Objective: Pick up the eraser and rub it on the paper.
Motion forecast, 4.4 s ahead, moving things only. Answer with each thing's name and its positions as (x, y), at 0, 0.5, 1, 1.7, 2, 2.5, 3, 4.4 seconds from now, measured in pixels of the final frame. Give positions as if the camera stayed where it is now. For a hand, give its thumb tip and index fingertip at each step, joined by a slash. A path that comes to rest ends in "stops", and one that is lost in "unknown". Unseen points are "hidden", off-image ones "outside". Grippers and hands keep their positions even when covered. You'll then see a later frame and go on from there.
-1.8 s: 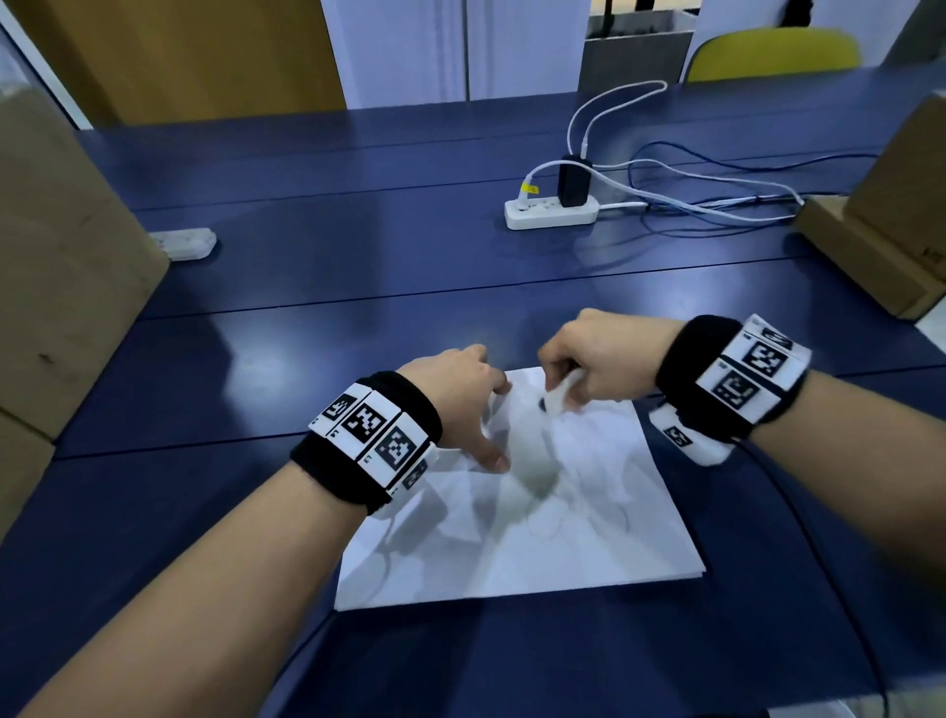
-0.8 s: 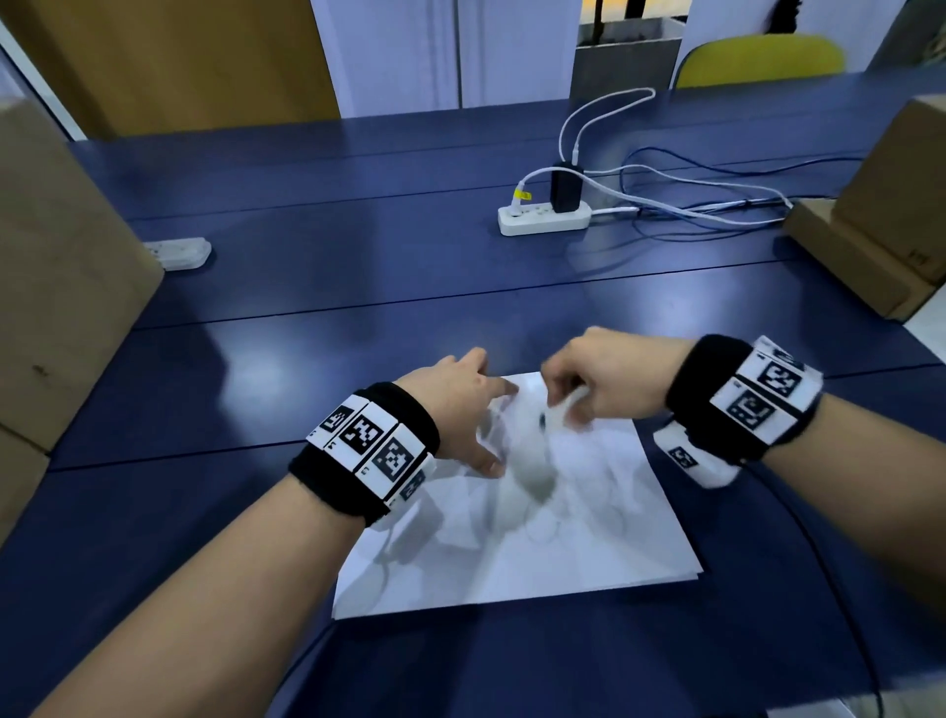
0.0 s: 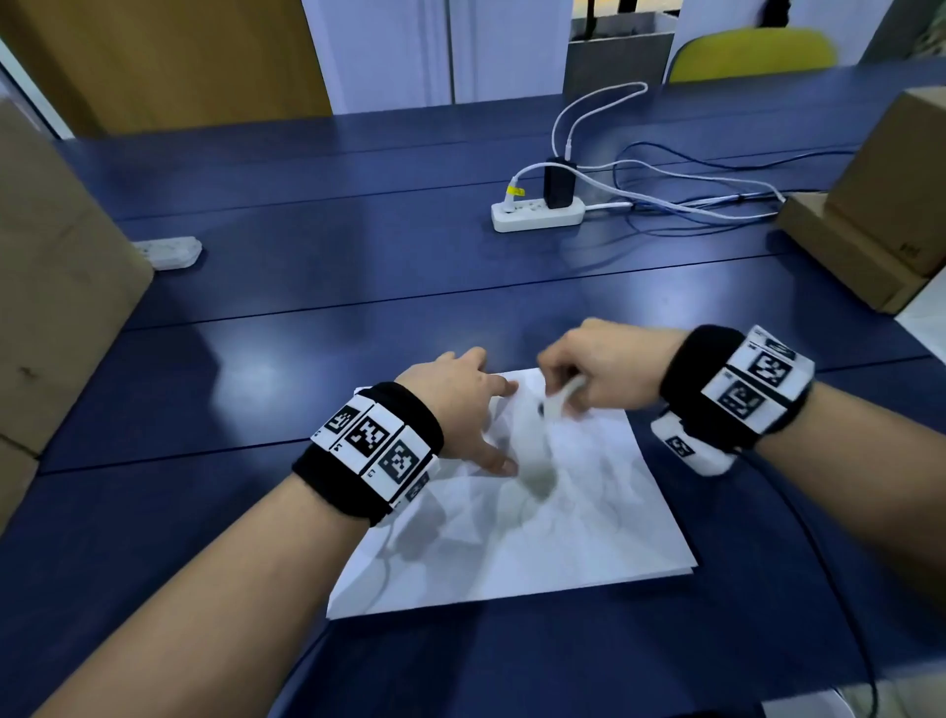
white eraser with dark tip: (559, 400) (568, 440) (559, 401) (568, 415) (569, 428) (565, 436) (550, 377) (574, 426)
left hand: (520, 472)/(516, 382) (507, 479)/(493, 401) (507, 479)/(492, 399) (505, 481)/(493, 401) (506, 480)/(493, 400) (505, 482)/(493, 401) (505, 481)/(501, 395) (506, 482)/(513, 383)
right hand: (573, 415)/(566, 404) (584, 453)/(577, 441) (576, 414)/(571, 405) (581, 425)/(578, 415) (579, 437)/(575, 425) (576, 449)/(562, 438) (562, 387)/(551, 382) (590, 436)/(576, 424)

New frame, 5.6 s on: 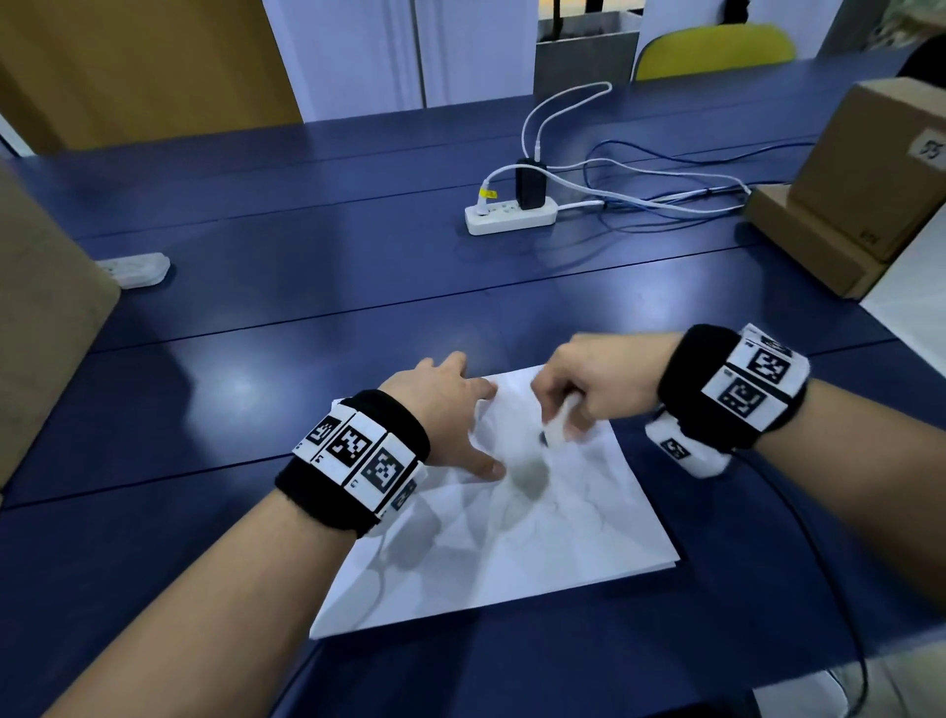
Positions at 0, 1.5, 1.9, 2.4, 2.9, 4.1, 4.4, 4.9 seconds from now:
white eraser with dark tip: (557, 423) (551, 380) (550, 386) (570, 436) (565, 423) (569, 424) (577, 437) (562, 413)
right hand: (568, 433)/(557, 424) (564, 388)/(557, 384) (562, 393)/(556, 387) (584, 442)/(573, 434) (573, 433)/(564, 424) (581, 428)/(571, 423) (594, 440)/(584, 434) (573, 416)/(565, 416)

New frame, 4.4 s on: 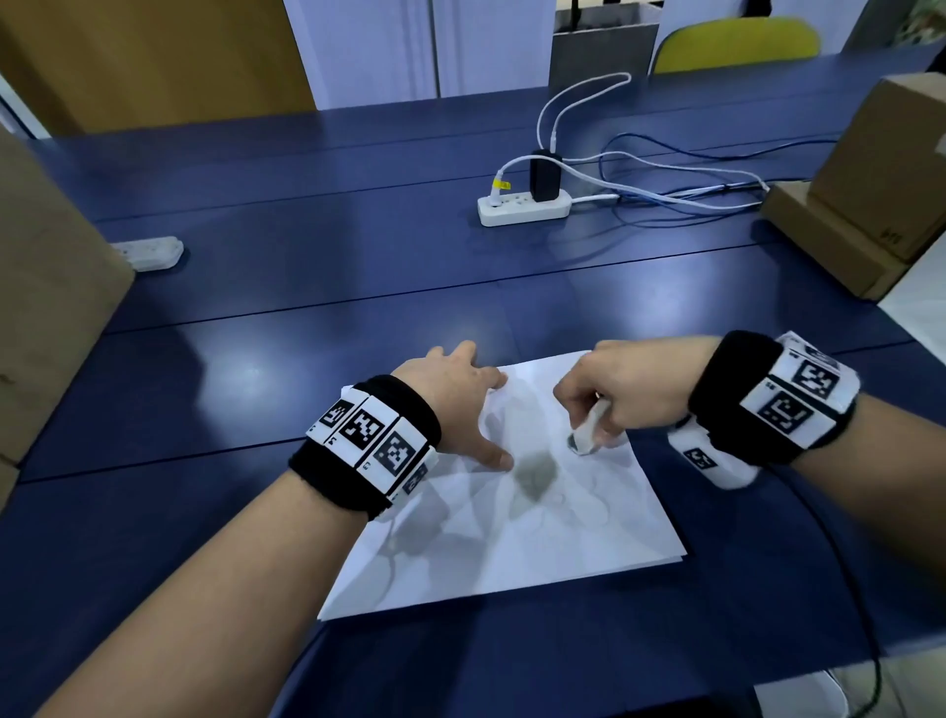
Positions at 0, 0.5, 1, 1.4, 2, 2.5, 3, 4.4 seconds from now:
white eraser with dark tip: (585, 429) (571, 405) (570, 379) (571, 377) (581, 417) (572, 370) (578, 392) (588, 424)
right hand: (603, 434)/(593, 427) (582, 409)/(574, 409) (575, 381)/(579, 379) (586, 381)/(574, 381) (598, 420)/(587, 419) (572, 376)/(576, 371) (596, 392)/(579, 395) (612, 421)/(590, 426)

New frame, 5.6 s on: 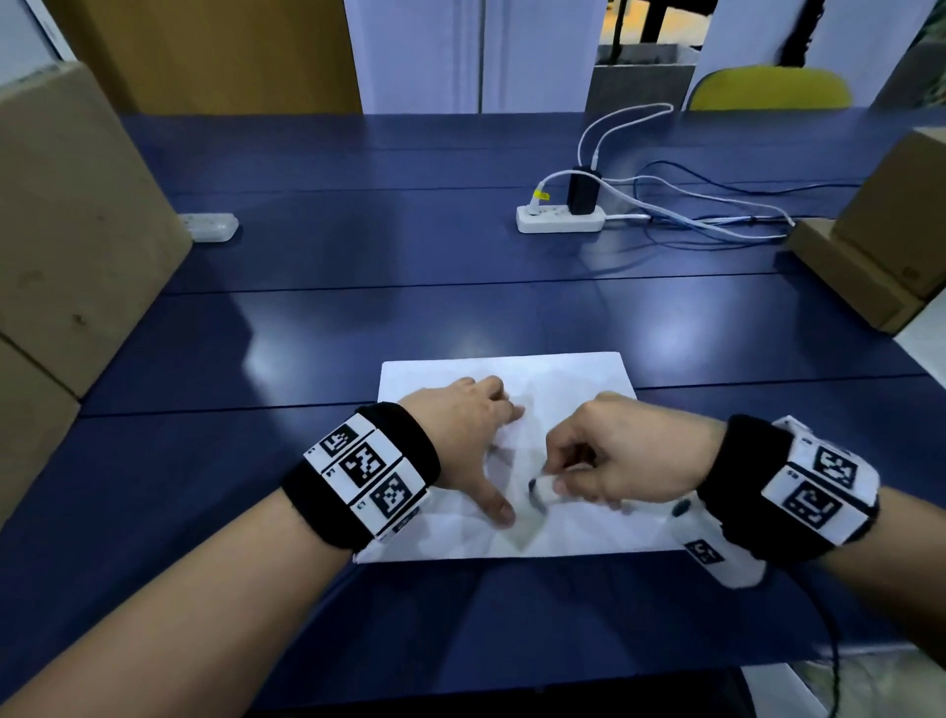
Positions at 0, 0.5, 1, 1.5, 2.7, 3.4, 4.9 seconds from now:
white eraser with dark tip: (545, 487) (547, 486) (541, 440) (551, 441) (559, 444) (566, 427) (572, 451)
left hand: (516, 523)/(523, 406) (514, 524)/(524, 408) (505, 533)/(518, 397) (489, 535)/(517, 402) stops
right hand: (556, 477)/(560, 483) (554, 474)/(547, 480) (548, 435)/(548, 439) (560, 437)/(560, 440) (569, 439)/(568, 444) (572, 422)/(569, 426) (574, 447)/(573, 448)

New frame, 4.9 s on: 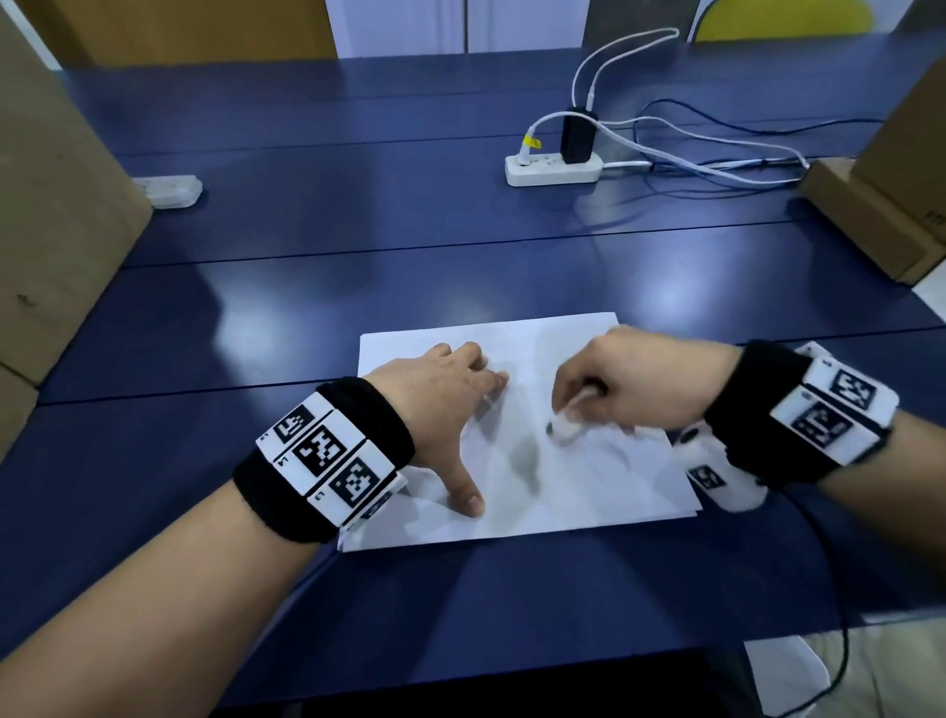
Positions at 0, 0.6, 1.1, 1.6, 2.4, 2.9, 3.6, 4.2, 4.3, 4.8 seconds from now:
white eraser with dark tip: (565, 423) (575, 446) (581, 471) (574, 416) (573, 410) (580, 391) (580, 432) (590, 404) (600, 468) (597, 469)
left hand: (480, 516)/(505, 378) (479, 519)/(505, 378) (480, 520)/(503, 381) (480, 521)/(500, 385) (480, 519)/(501, 383) (480, 520)/(501, 384) (480, 519)/(514, 378) (521, 493)/(519, 390) stops
right hand: (567, 419)/(566, 420) (574, 437)/(575, 439) (580, 465)/(576, 464) (577, 411)/(573, 411) (576, 409)/(575, 409) (579, 388)/(579, 389) (583, 425)/(579, 425) (592, 400)/(590, 402) (603, 456)/(599, 459) (599, 455)/(590, 460)

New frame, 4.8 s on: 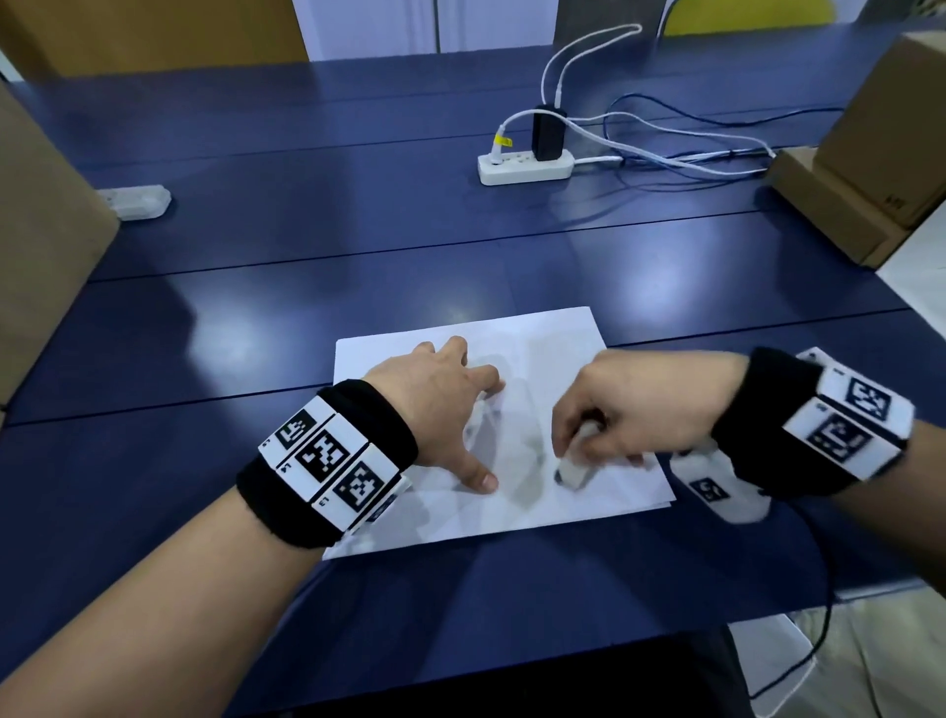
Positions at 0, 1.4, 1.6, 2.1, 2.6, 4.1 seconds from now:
white eraser with dark tip: (573, 463) (572, 387) (585, 462) (573, 421) (575, 385) (588, 448)
left hand: (496, 494)/(494, 390) (528, 499)/(492, 396) stops
right hand: (575, 449)/(566, 455) (575, 382)/(569, 385) (588, 453)/(574, 457) (578, 410)/(569, 413) (574, 382)/(572, 383) (591, 436)/(582, 440)

